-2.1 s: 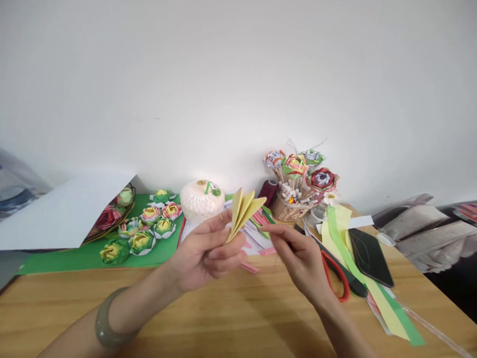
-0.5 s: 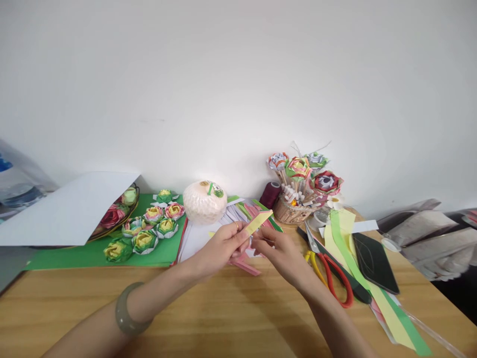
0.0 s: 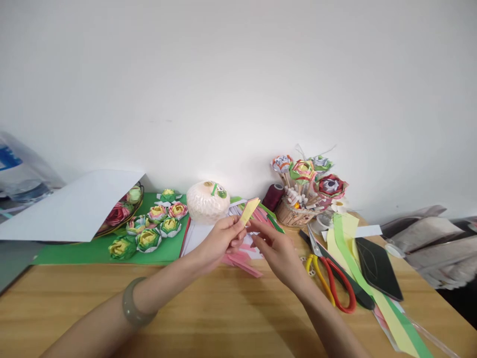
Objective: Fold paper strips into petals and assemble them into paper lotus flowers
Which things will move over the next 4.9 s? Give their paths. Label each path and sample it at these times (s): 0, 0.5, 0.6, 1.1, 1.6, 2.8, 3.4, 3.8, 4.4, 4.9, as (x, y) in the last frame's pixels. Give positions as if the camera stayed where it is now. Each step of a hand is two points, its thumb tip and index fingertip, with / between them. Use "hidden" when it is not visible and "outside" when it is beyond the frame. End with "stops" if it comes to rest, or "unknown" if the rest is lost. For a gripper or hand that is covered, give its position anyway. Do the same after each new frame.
bundle of yellow folded paper petals: (247, 215) (239, 201) (238, 200) (242, 203) (239, 203) (246, 211) (248, 212) (252, 217) (241, 205) (246, 209)
left hand: (252, 220)/(243, 233) (243, 209)/(238, 218) (242, 208)/(238, 217) (245, 212)/(239, 220) (243, 211)/(238, 220) (241, 215)/(245, 215) (244, 213)/(240, 219) (249, 222)/(248, 228) (240, 209)/(237, 214) (240, 215)/(240, 216)
right hand: (252, 238)/(242, 225) (237, 301)/(225, 293) (229, 329)/(216, 313) (216, 356)/(208, 347) (228, 304)/(225, 311) (244, 220)/(245, 233) (242, 217)/(242, 217) (247, 225)/(242, 218) (249, 214)/(247, 212) (244, 218)/(246, 228)

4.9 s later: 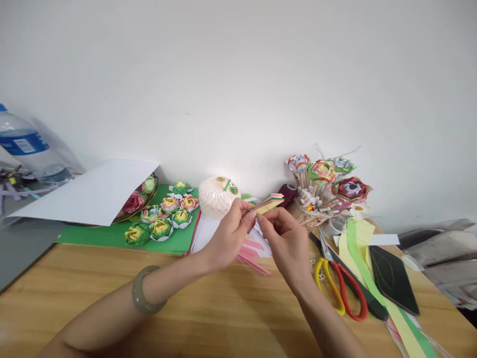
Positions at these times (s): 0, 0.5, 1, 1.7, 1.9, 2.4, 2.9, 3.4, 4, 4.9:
bundle of yellow folded paper petals: (262, 207) (258, 207) (265, 245) (263, 215) (259, 212) (261, 212) (267, 232) (267, 219) (257, 221) (263, 236)
left hand: (256, 212)/(255, 213) (254, 206)/(247, 216) (267, 241)/(262, 245) (254, 213)/(250, 223) (250, 211)/(247, 220) (253, 208)/(245, 217) (264, 226)/(273, 236) (267, 218)/(269, 224) (265, 220)/(260, 226) (266, 237)/(264, 235)
right hand: (259, 216)/(261, 226) (258, 221)/(253, 225) (273, 232)/(274, 242) (261, 228)/(256, 230) (258, 228)/(252, 231) (261, 224)/(258, 225) (265, 233)/(261, 241) (268, 224)/(271, 237) (274, 232)/(269, 227) (284, 245)/(272, 238)

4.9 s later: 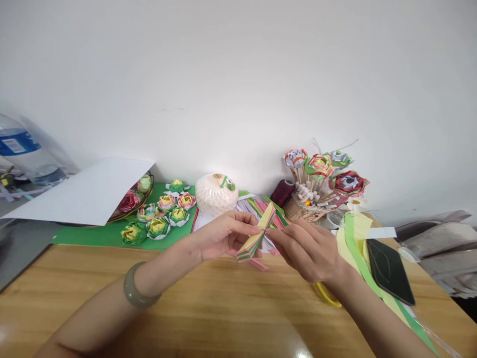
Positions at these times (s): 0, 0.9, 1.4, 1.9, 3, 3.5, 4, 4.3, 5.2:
bundle of yellow folded paper petals: (259, 232) (277, 240) (270, 224) (262, 224) (266, 223) (261, 234) (260, 248) (263, 246) (260, 228)
scissors with red and yellow handles: (326, 292) (326, 292) (326, 292) (326, 292) (326, 292) (326, 292) (326, 292) (326, 292) (330, 264)
left hand: (262, 233)/(260, 231) (259, 232)/(267, 236) (262, 228)/(263, 230) (265, 225)/(262, 222) (255, 221)/(256, 229) (272, 240)/(263, 240) (266, 233)/(260, 251) (275, 253)/(267, 255) (262, 233)/(265, 237)
right hand: (280, 240)/(268, 234) (273, 227)/(271, 239) (277, 231)/(272, 234) (272, 229)/(268, 231) (277, 229)/(272, 233) (272, 238)/(268, 245) (274, 254)/(268, 259) (277, 252)/(271, 257) (331, 272)/(342, 280)

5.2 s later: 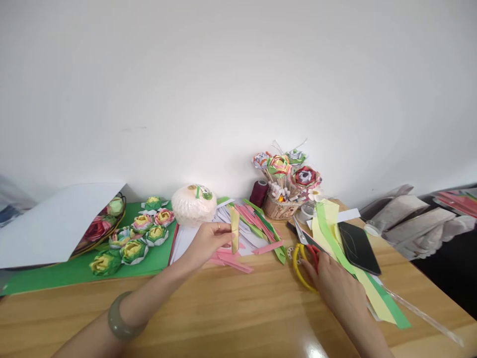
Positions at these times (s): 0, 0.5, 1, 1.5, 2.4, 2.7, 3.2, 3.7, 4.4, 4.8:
bundle of yellow folded paper petals: (235, 231) (236, 230) (241, 243) (244, 249) (245, 248) (245, 234) (243, 243) (223, 243) (216, 239) (216, 241)
scissors with red and yellow handles: (305, 253) (325, 262) (269, 281) (264, 280) (284, 271) (308, 254) (304, 252) stops
left hand: (237, 235)/(241, 239) (239, 232)/(240, 233) (246, 244)/(240, 249) (250, 247)/(242, 254) (249, 249)/(245, 249) (246, 245)/(247, 243) (253, 260)/(242, 241) (230, 257)/(220, 242) (223, 249)/(213, 237) (223, 252)/(213, 240)
right hand: (308, 259)/(319, 265) (312, 266)/(322, 269) (256, 298)/(266, 298) (253, 290)/(255, 294) (269, 275)/(276, 287) (305, 261)/(317, 259) (238, 287)/(260, 221) (224, 276)/(222, 214) (226, 236)/(220, 234) (225, 241)/(219, 239)

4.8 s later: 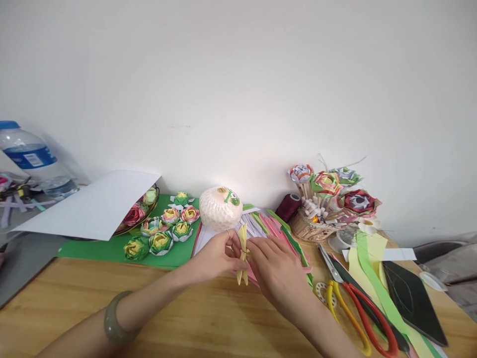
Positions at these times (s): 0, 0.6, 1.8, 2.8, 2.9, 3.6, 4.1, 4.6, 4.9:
bundle of yellow folded paper petals: (243, 255) (247, 257) (249, 255) (248, 254) (250, 254) (253, 250) (249, 255) (243, 264) (244, 265)
left hand: (251, 270)/(240, 252) (256, 283)/(260, 230) (245, 255)/(244, 260) (242, 251)/(247, 260) (243, 251)/(248, 249) (240, 245)/(244, 247) (237, 228)/(243, 231) (248, 251)/(251, 252) (249, 254)/(253, 252)
right hand: (253, 257)/(246, 253) (256, 256)/(251, 256) (259, 254)/(251, 258) (260, 261)/(249, 253) (263, 260)/(251, 254) (263, 260)/(255, 250) (261, 253)/(249, 251) (254, 254)/(243, 251) (250, 251)/(247, 244)

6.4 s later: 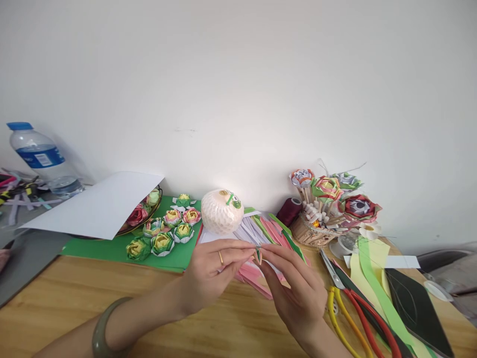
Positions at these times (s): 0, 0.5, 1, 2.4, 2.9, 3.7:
bundle of yellow folded paper petals: (257, 257) (247, 276) (236, 294) (241, 289) (242, 287) (248, 300)
left hand: (244, 258)/(259, 255) (245, 272)/(256, 262) (235, 289)/(241, 275) (233, 292)/(240, 287) (235, 292)/(243, 286) (242, 303)/(249, 302)
right hand: (265, 258)/(258, 254) (252, 268)/(249, 264) (238, 282)/(236, 277) (246, 293)/(245, 293) (245, 292)/(243, 290) (244, 303)/(253, 307)

